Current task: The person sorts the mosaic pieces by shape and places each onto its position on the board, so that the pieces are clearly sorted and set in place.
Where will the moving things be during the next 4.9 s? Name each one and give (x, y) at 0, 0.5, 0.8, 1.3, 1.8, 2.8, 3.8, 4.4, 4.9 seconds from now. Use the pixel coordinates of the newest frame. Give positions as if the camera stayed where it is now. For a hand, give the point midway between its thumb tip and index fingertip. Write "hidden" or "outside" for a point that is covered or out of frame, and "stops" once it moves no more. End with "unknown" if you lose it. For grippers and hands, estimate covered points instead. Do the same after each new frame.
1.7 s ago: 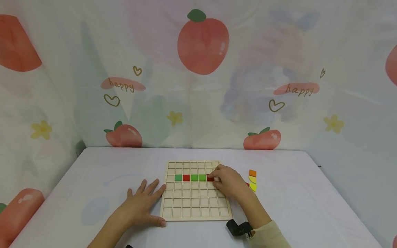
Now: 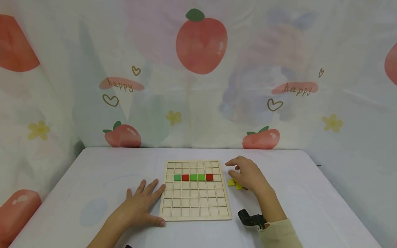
right hand: (234, 168) (241, 167) (245, 165) (249, 165) (251, 165) (255, 169) stops

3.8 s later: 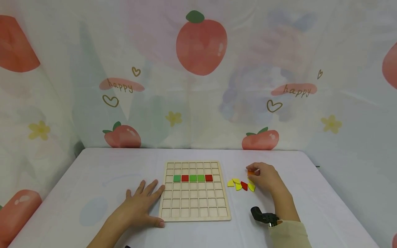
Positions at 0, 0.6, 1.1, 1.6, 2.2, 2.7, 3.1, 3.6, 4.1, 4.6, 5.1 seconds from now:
orange square tile: (251, 173) (250, 173) (250, 172) (252, 172) (251, 171) (247, 169) (245, 167) (242, 167) (239, 164) (235, 167) (232, 167)
right hand: (254, 173) (254, 172) (253, 173) (256, 172) (255, 172) (253, 167) (252, 164) (248, 166) (245, 164) (240, 167) (238, 166)

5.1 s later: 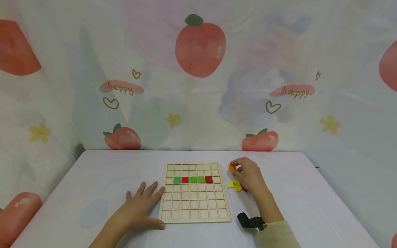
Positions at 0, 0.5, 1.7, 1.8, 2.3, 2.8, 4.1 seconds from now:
orange square tile: (232, 168) (229, 169) (223, 172) (222, 172) (220, 175) (218, 177) (217, 179)
right hand: (238, 167) (235, 169) (229, 172) (228, 172) (226, 174) (224, 177) (223, 179)

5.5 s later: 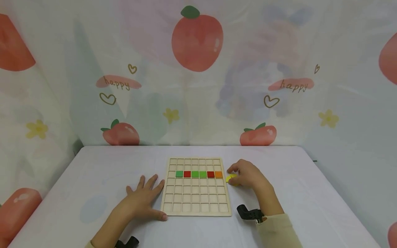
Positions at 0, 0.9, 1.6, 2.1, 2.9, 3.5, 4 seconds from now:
yellow quarter-circle tile: (230, 178) (227, 174) (229, 167) (225, 169) (221, 172) (218, 172) (216, 171)
right hand: (235, 176) (235, 171) (233, 167) (231, 169) (226, 171) (223, 173) (220, 172)

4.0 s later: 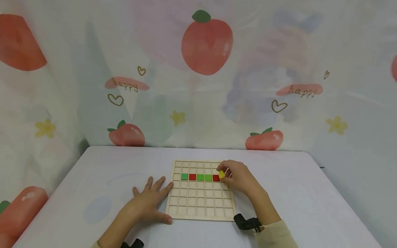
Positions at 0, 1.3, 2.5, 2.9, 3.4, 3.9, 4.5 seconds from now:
yellow quarter-circle tile: (221, 174) (207, 173) (194, 174) (192, 176) (188, 178) (184, 181) (184, 183)
right hand: (226, 175) (212, 174) (199, 175) (196, 176) (194, 177) (190, 180) (191, 181)

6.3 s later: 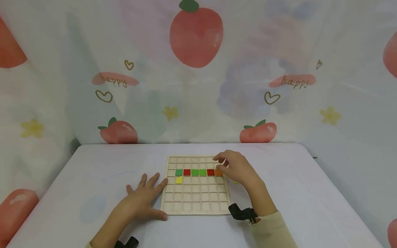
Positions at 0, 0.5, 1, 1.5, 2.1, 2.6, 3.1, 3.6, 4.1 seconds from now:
yellow leaf-shaped tile: (235, 175) (235, 175) (235, 175) (235, 175) (234, 173) (234, 172) (234, 168) (229, 166) (228, 165)
right hand: (223, 164) (236, 162) (240, 166) (240, 171) (238, 173) (238, 173) (239, 169) (235, 166) (233, 164)

